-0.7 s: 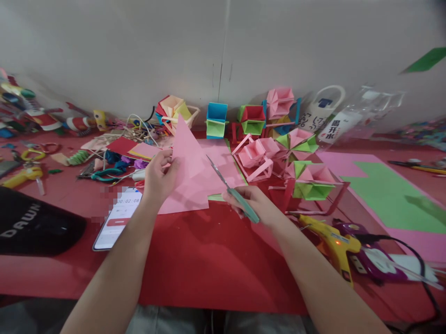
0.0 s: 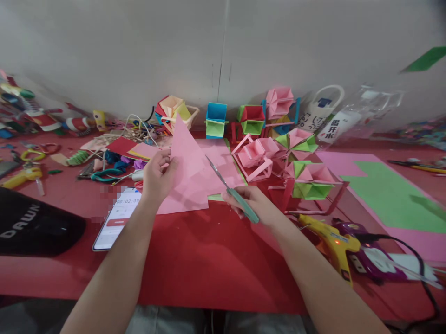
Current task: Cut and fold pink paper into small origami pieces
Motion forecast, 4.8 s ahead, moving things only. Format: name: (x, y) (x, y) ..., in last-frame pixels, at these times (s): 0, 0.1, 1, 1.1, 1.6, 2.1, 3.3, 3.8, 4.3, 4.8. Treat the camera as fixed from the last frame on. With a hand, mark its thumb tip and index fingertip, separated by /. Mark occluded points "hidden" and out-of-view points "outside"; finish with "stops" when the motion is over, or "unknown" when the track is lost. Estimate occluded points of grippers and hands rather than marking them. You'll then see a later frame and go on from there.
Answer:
folded pink paper piece: (190, 160) (189, 160) (190, 159) (190, 160) (189, 160) (187, 161) (199, 164) stops
left hand: (178, 160)/(176, 153) (178, 160)/(176, 154) (179, 161)/(176, 155) (179, 161)/(176, 155) (178, 160)/(176, 154) (177, 159)/(174, 152) (189, 166)/(186, 159) stops

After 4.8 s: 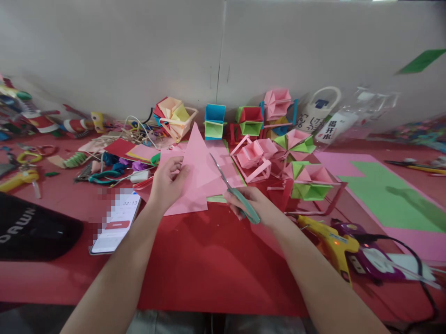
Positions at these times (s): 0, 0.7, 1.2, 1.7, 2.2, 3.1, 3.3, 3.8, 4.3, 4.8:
folded pink paper piece: (199, 164) (198, 165) (194, 165) (203, 170) (206, 173) (204, 171) (203, 170) (205, 173) (204, 177) (199, 182)
left hand: (189, 168)/(187, 161) (189, 168)/(187, 161) (187, 166)/(185, 159) (196, 171)/(193, 164) (202, 173)/(199, 167) (200, 170)/(197, 165) (196, 169)/(196, 164) (197, 170)/(198, 167) (196, 170)/(198, 167) (195, 168)/(191, 180)

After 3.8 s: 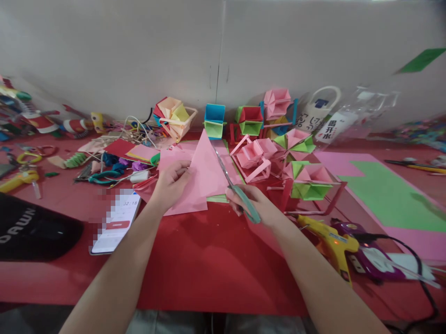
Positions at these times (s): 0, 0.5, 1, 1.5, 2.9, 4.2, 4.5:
folded pink paper piece: (204, 173) (203, 177) (198, 182) (198, 184) (200, 185) stops
left hand: (197, 170)/(198, 167) (196, 170)/(198, 167) (195, 168)/(190, 180) (196, 170)/(195, 178) (199, 172)/(195, 182) stops
right hand: (223, 191)/(237, 204) (224, 193)/(237, 205) (222, 197)/(232, 209) (222, 198)/(234, 210) (219, 199)/(231, 210) (218, 200)/(230, 213) (218, 200)/(231, 209)

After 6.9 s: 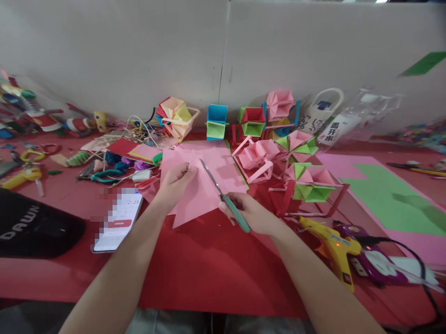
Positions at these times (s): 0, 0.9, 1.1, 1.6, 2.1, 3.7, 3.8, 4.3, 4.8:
green-handled scissors: (224, 197) (225, 197) (225, 197) (224, 198) (223, 198) (210, 232) (210, 233) stops
folded pink paper piece: (197, 195) (200, 204) (200, 204) (200, 204) (200, 204) hidden (190, 182) (211, 187) (223, 185)
left hand: (198, 169)/(189, 180) (206, 176)/(194, 186) stops
right hand: (217, 207)/(228, 212) (216, 205)/(227, 213) (215, 205)/(227, 213) (215, 206)/(227, 214) (214, 204)/(225, 214) (225, 239)/(218, 229) (222, 234)/(217, 227) (228, 187)/(233, 203) (234, 182)/(251, 199)

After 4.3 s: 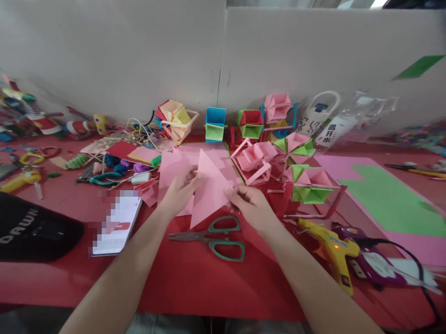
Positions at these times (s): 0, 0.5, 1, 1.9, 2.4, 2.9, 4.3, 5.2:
folded pink paper piece: (208, 189) (221, 187) (217, 190) (205, 184) (204, 193) (208, 196) (215, 199) (217, 204)
left hand: (205, 177)/(204, 169) (219, 197)/(212, 173) (214, 191)/(207, 185) (184, 160)/(201, 165) (209, 179)/(203, 176) (202, 173)/(199, 168) (204, 177)/(202, 166) (206, 177)/(208, 171)
right hand: (226, 189)/(231, 205) (231, 184)/(249, 201) (227, 190)/(225, 190) (234, 202)/(214, 181) (212, 204)/(220, 197) (211, 203)/(211, 201) (213, 204)/(210, 198) (214, 198)/(215, 203)

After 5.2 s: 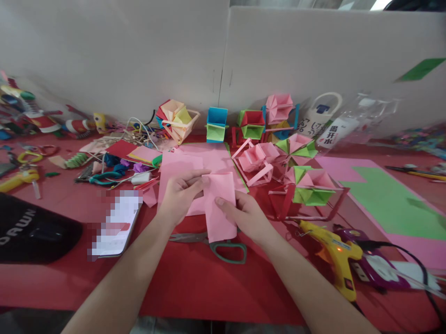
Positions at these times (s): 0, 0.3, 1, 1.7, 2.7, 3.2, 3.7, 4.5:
folded pink paper piece: (220, 206) (220, 209) (226, 219) (234, 225) (225, 213) (220, 201) (222, 197) (215, 203)
left hand: (209, 178)/(210, 172) (210, 180)/(212, 173) (217, 188)/(219, 182) (222, 194)/(224, 188) (214, 185)/(213, 179) (209, 180)/(206, 174) (204, 180)/(201, 172) (203, 184)/(202, 184)
right hand: (217, 200)/(217, 204) (217, 198)/(216, 200) (236, 183)/(240, 197) (240, 182)/(244, 197) (231, 187)/(245, 204) (227, 192)/(241, 207) (230, 189)/(244, 204) (226, 197)/(242, 210)

